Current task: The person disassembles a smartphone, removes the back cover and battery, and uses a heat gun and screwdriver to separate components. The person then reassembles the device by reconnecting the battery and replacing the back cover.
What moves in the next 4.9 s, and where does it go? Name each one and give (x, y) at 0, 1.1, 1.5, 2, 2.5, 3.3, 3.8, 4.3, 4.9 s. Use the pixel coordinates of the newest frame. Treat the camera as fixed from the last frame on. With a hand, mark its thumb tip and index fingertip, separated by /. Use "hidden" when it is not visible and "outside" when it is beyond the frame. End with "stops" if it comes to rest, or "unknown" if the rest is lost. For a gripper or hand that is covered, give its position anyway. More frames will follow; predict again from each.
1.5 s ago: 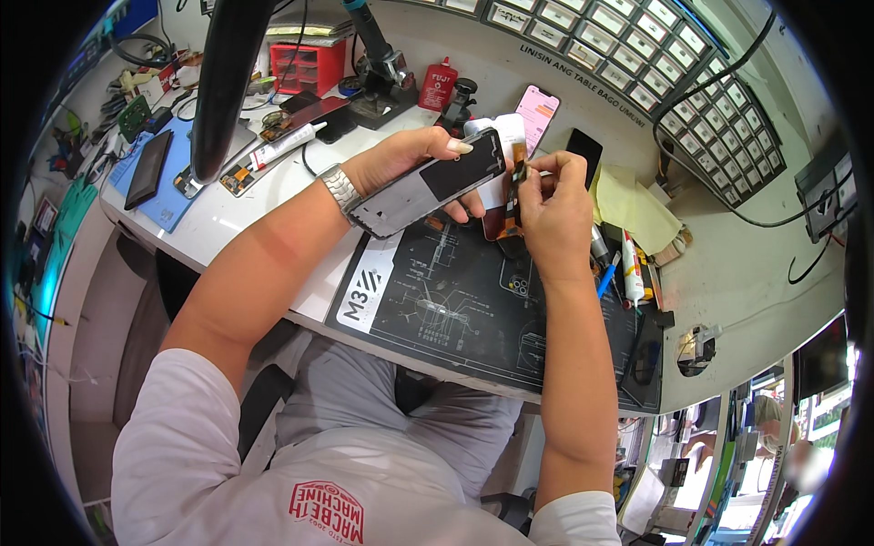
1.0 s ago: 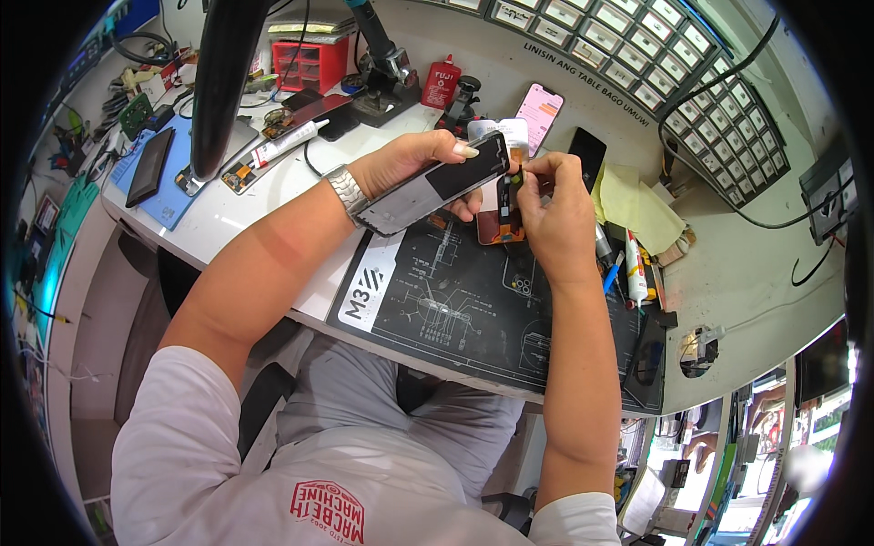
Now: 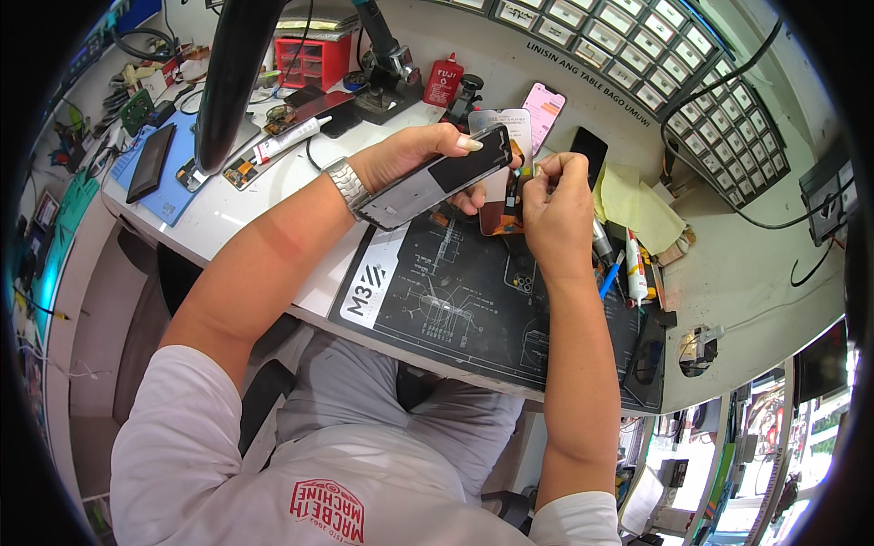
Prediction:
opened smartphone body (grey and black chassis): (436, 179) (383, 185) (405, 242) (405, 242) (405, 242) (405, 242) (401, 239) (443, 163) (457, 163)
phone display panel with orange flex cable: (501, 177) (471, 211) (473, 212) (476, 216) (482, 216) (477, 212) (479, 211) (513, 173) (522, 159)
left hand: (467, 140)/(499, 176) (458, 171)/(443, 164) (454, 229)/(463, 174) (492, 212)/(489, 197) (490, 213)/(482, 199) (446, 261)/(454, 173) (445, 246)/(449, 197) (463, 98)/(490, 121) (466, 100)/(507, 122)
right hand: (539, 176)/(553, 167) (514, 197)/(520, 188) (511, 198)/(518, 188) (514, 198)/(522, 188) (570, 192)/(570, 186) (510, 224)/(519, 217) (491, 203)/(514, 187) (539, 169)/(535, 165) (540, 155)/(525, 145)

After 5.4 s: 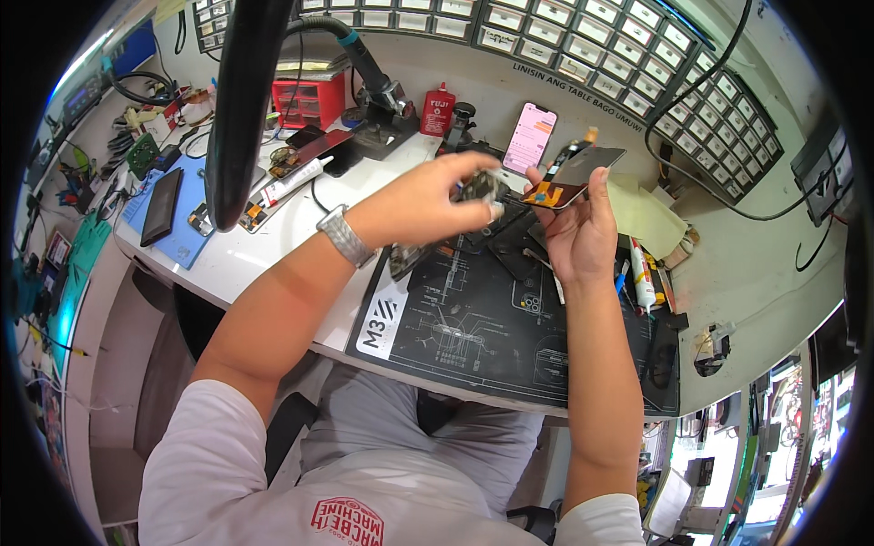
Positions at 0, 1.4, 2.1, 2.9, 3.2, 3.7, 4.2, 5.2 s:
opened smartphone body (grey and black chassis): (440, 235) (453, 274) (453, 274) (447, 165) (427, 138) (442, 148) (459, 170) (460, 164)
phone display panel with orange flex cable: (574, 177) (566, 170) (587, 172) (489, 199) (494, 191) (502, 184) (581, 170) (615, 174)
left hand: (490, 212)/(493, 173) (515, 231)/(529, 185) (513, 254)/(503, 176) (439, 112)/(470, 119) (406, 94)/(428, 96) (427, 105)/(440, 104) (450, 127)/(453, 117) (444, 117)/(449, 121)
right hand: (603, 168)/(569, 163) (576, 170)/(561, 159) (597, 163)/(589, 159) (482, 206)/(512, 165) (476, 219)/(505, 177) (486, 207)/(512, 170) (571, 164)/(586, 155) (597, 172)/(628, 164)

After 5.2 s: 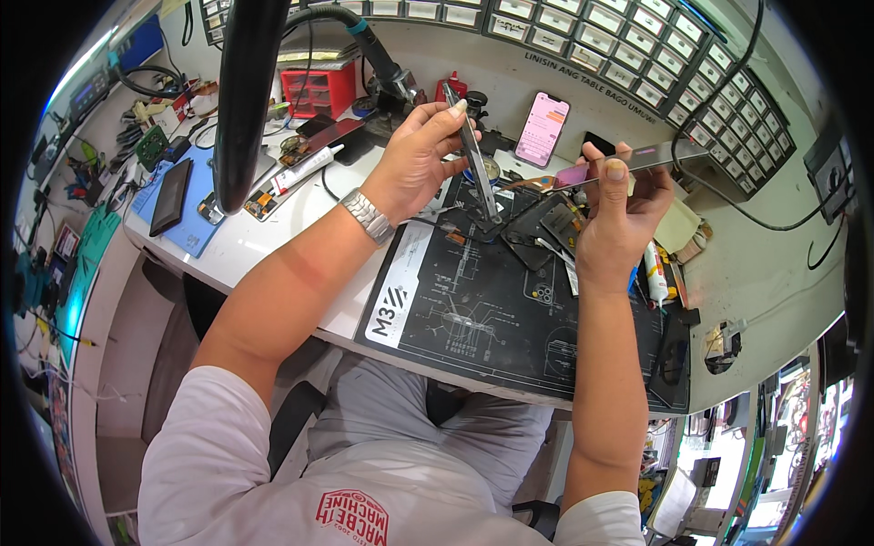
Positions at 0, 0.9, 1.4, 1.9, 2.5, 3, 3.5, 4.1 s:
opened smartphone body (grey and black chassis): (471, 150) (467, 130) (475, 140) (485, 162) (494, 150) (501, 163) (498, 152) (511, 162)
phone display panel with orange flex cable: (628, 162) (592, 166) (583, 166) (524, 165) (502, 158) (505, 159) (499, 149) (514, 160)
left hand: (455, 104)/(460, 109) (424, 92)/(435, 91) (442, 97)/(453, 94) (477, 132)/(478, 107) (490, 158)/(495, 122) (494, 138)/(489, 130) (461, 117)/(465, 111) (477, 138)/(475, 129)
right hand: (609, 160)/(640, 154) (577, 158)/(610, 157) (556, 166)/(604, 150) (500, 194)/(536, 143) (476, 215)/(506, 160) (490, 206)/(531, 149) (535, 188)/(539, 181) (545, 197)/(555, 184)

